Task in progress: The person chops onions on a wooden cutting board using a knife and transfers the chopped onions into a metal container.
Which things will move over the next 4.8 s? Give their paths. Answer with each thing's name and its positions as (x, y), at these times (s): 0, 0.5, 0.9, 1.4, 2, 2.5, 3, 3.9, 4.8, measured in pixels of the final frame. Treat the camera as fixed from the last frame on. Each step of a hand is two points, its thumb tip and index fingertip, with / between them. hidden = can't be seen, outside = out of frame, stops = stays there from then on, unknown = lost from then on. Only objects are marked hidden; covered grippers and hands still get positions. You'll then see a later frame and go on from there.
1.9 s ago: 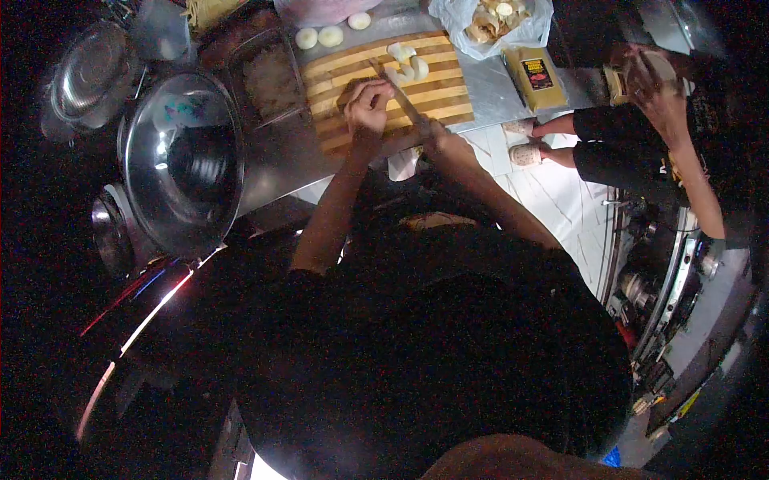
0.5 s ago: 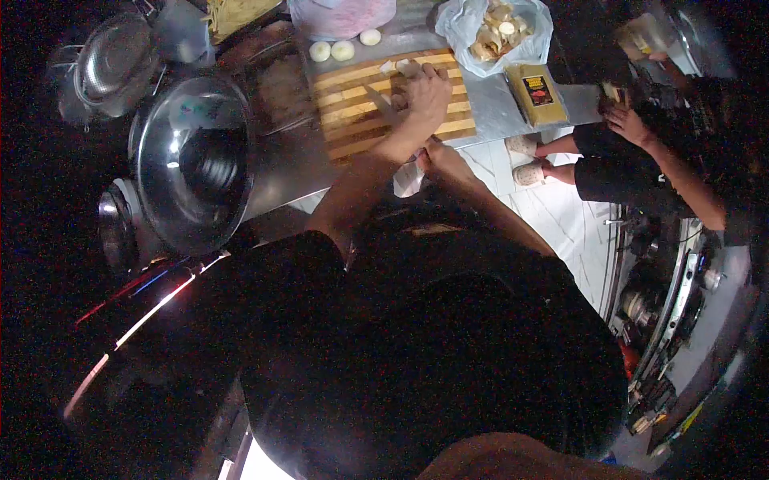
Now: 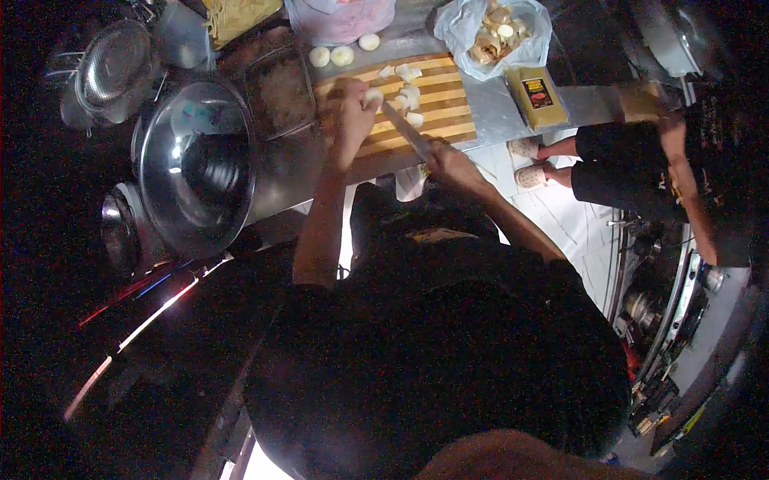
kitchen knife: (416, 139) (424, 125) (421, 126) (418, 127) (419, 130) (427, 136) (428, 134) (419, 124) (422, 129)
left hand: (378, 97)/(368, 85) (395, 108)/(389, 98) (389, 111)/(391, 107) stops
right hand: (429, 161)/(432, 148) (445, 158)/(449, 144) (438, 157)/(443, 142) (436, 156)/(441, 145) (437, 159)/(443, 150) (441, 159)/(444, 155) (442, 165)/(442, 155) (440, 161)/(447, 150) (443, 162)/(447, 147)

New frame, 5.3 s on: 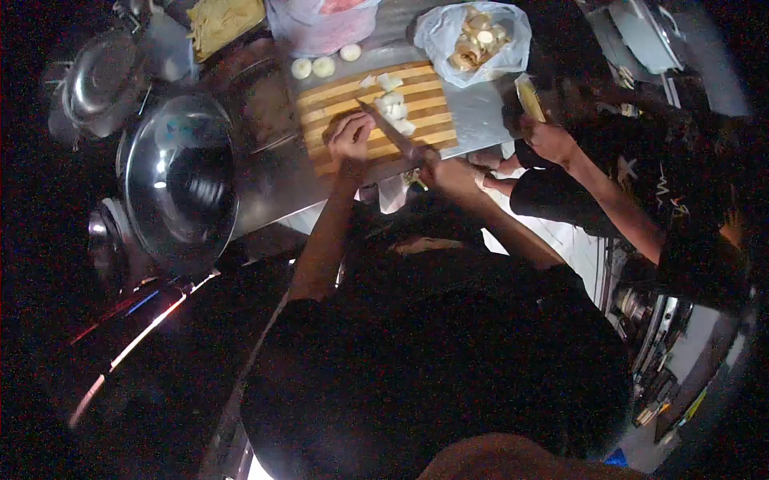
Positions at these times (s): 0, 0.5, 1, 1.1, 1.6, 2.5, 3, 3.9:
kitchen knife: (399, 140) (397, 141) (391, 141) (393, 138) (424, 143) (408, 129) (395, 126) (283, 113)
chopped onion pieces: (388, 109) (389, 109) (388, 110) (387, 108) (387, 104) (398, 101) (379, 100) (245, 95)
left hand: (372, 123)/(369, 119) (371, 123)/(366, 119) (369, 124)/(367, 122) (370, 125)/(367, 122) (398, 117)/(365, 81) (413, 103)/(394, 87) (389, 89)/(379, 82) (252, 80)/(237, 80)
right hand: (422, 173)/(428, 157) (420, 170)/(426, 156) (408, 167)/(413, 157) (412, 163)/(415, 152) (449, 169)/(459, 145) (411, 157)/(410, 152) (399, 147)/(402, 148) (286, 115)/(284, 115)

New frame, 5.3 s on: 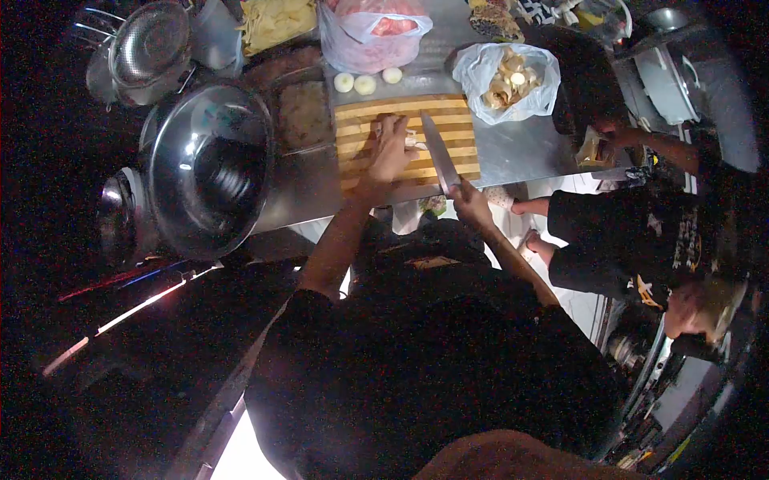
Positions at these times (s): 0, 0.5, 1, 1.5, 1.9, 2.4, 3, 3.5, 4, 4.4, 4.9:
kitchen knife: (443, 166) (422, 177) (351, 135) (397, 146) (467, 165) (479, 171) (448, 165) (444, 169) (452, 170) stops
chopped onion pieces: (411, 139) (406, 149) (310, 122) (297, 99) hidden hidden hidden hidden hidden hidden hidden
peeled white onion: (392, 74) (392, 74) (392, 74) (392, 74) (388, 75) (426, 120) (416, 134) (416, 133) (425, 129) (419, 136) (419, 138)
left hand: (411, 150)/(406, 116) (406, 152)/(402, 134) (308, 119)/(300, 106) (311, 118)/(303, 104) (400, 84)/(390, 73) (428, 127)/(429, 108) (418, 136)/(408, 126) (417, 134)/(408, 127) (427, 135)/(423, 119) (424, 137)/(422, 134) (420, 139)/(420, 136)
right hand: (451, 188)/(457, 177) (429, 193)/(432, 193) (362, 149)/(364, 150) (412, 167)/(418, 167) (471, 193)/(477, 200) (482, 195)/(486, 199) (467, 198)/(472, 187) (462, 203)/(464, 194) (459, 187)/(460, 187) (466, 197)/(471, 189) (463, 199)/(466, 188)

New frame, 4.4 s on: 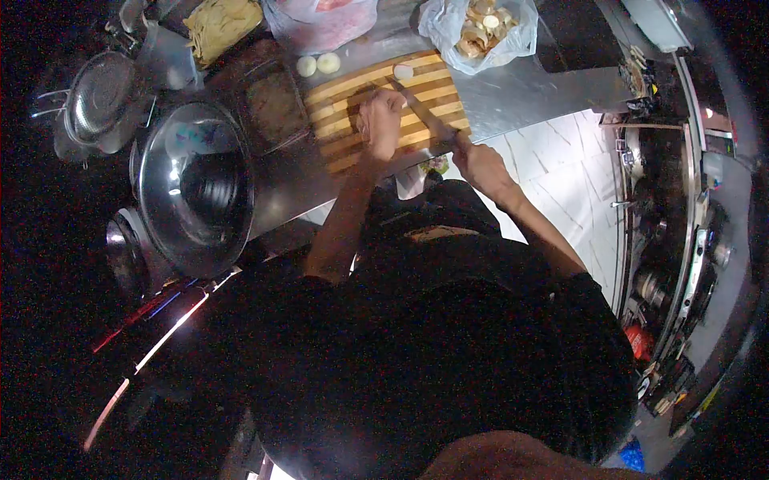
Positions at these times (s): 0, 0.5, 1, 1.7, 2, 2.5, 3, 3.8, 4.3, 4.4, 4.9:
right hand: (457, 153)/(462, 144) (455, 156)/(456, 144) (454, 157)/(456, 146) (451, 157)/(455, 145) (448, 153)/(450, 139) (445, 151)/(449, 138) (442, 155)/(446, 144) (446, 159)/(450, 148) (448, 158)/(451, 145) (443, 153)/(445, 140) (447, 161)/(450, 147)

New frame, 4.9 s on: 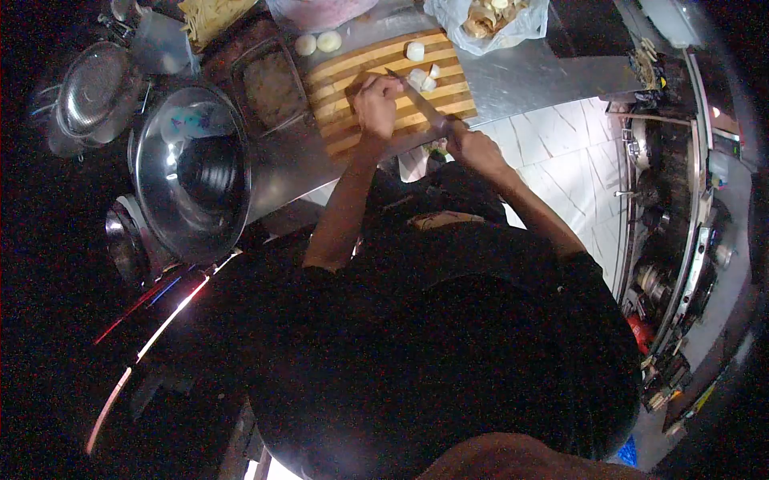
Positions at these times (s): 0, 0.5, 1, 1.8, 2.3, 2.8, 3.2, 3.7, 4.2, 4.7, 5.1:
peeled white onion: (416, 79) (421, 75) (407, 54) (408, 82) (417, 78) stops
left hand: (393, 87)/(396, 84) (384, 74)/(386, 56) (403, 48)/(401, 40) (405, 84)/(402, 78) (403, 83)/(399, 79) (400, 86)/(398, 83) (398, 86)/(398, 86) (397, 86)/(397, 85) (398, 87)/(397, 84) (399, 88)/(397, 85) (399, 85)/(394, 78)

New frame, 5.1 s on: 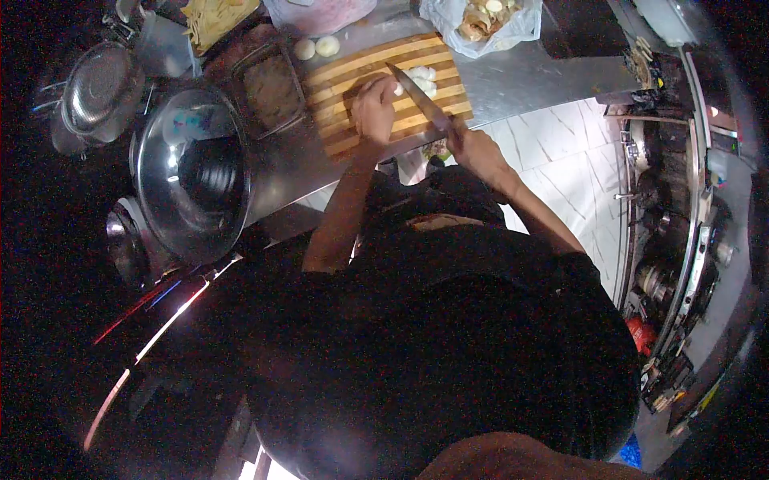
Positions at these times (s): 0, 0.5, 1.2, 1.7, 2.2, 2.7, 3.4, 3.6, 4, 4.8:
kitchen knife: (434, 113) (429, 115) (429, 116) (434, 112) (458, 121) (450, 115) (404, 105) (324, 97) (308, 95) (453, 104)
peeled white onion: (417, 82) (416, 82) (417, 82) (415, 81) (417, 81) (424, 74) (363, 62) (275, 75) (258, 85) hidden
left hand: (396, 87)/(392, 80) (397, 91)/(392, 87) (396, 90)/(391, 88) (389, 88)/(386, 82) (408, 81)/(389, 54) (431, 78)/(419, 60) (369, 55)/(363, 44) (288, 52)/(281, 46) (268, 67)/(252, 63) (301, 56)/(298, 56)
right hand: (448, 141)/(456, 128) (446, 142)/(452, 129) (450, 147)/(450, 122) (454, 137)/(459, 124) (485, 150)/(493, 135) (460, 138)/(463, 123) (416, 125)/(416, 119) (336, 109)/(335, 95) (312, 104)/(305, 91) (473, 131)/(472, 124)

